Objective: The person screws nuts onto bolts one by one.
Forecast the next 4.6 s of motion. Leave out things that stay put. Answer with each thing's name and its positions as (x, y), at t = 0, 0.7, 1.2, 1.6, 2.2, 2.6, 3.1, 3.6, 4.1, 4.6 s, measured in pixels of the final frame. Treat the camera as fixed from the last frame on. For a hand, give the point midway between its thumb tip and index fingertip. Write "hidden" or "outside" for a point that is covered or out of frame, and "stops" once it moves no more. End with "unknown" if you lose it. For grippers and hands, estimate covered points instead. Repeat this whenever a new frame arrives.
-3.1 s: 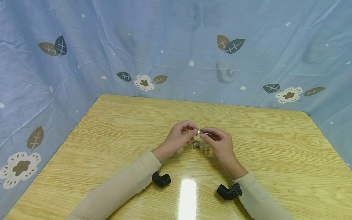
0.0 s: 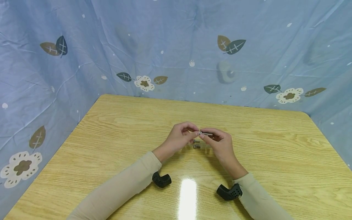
long silver bolt: (205, 134) (205, 134) (205, 133) (205, 134) (205, 133) (200, 128) (200, 129) (199, 132) (196, 135) (196, 135)
silver hex nut: (201, 133) (201, 133) (200, 132) (200, 133) (200, 133) (195, 128) (195, 129) (194, 132) (192, 134) (192, 135)
left hand: (200, 133) (200, 132) (200, 132) (200, 133) (200, 133) (195, 128) (195, 129) (195, 132) (194, 136) (193, 136)
right hand: (202, 133) (202, 134) (202, 133) (201, 134) (201, 134) (208, 128) (207, 131) (205, 133) (203, 137) (203, 137)

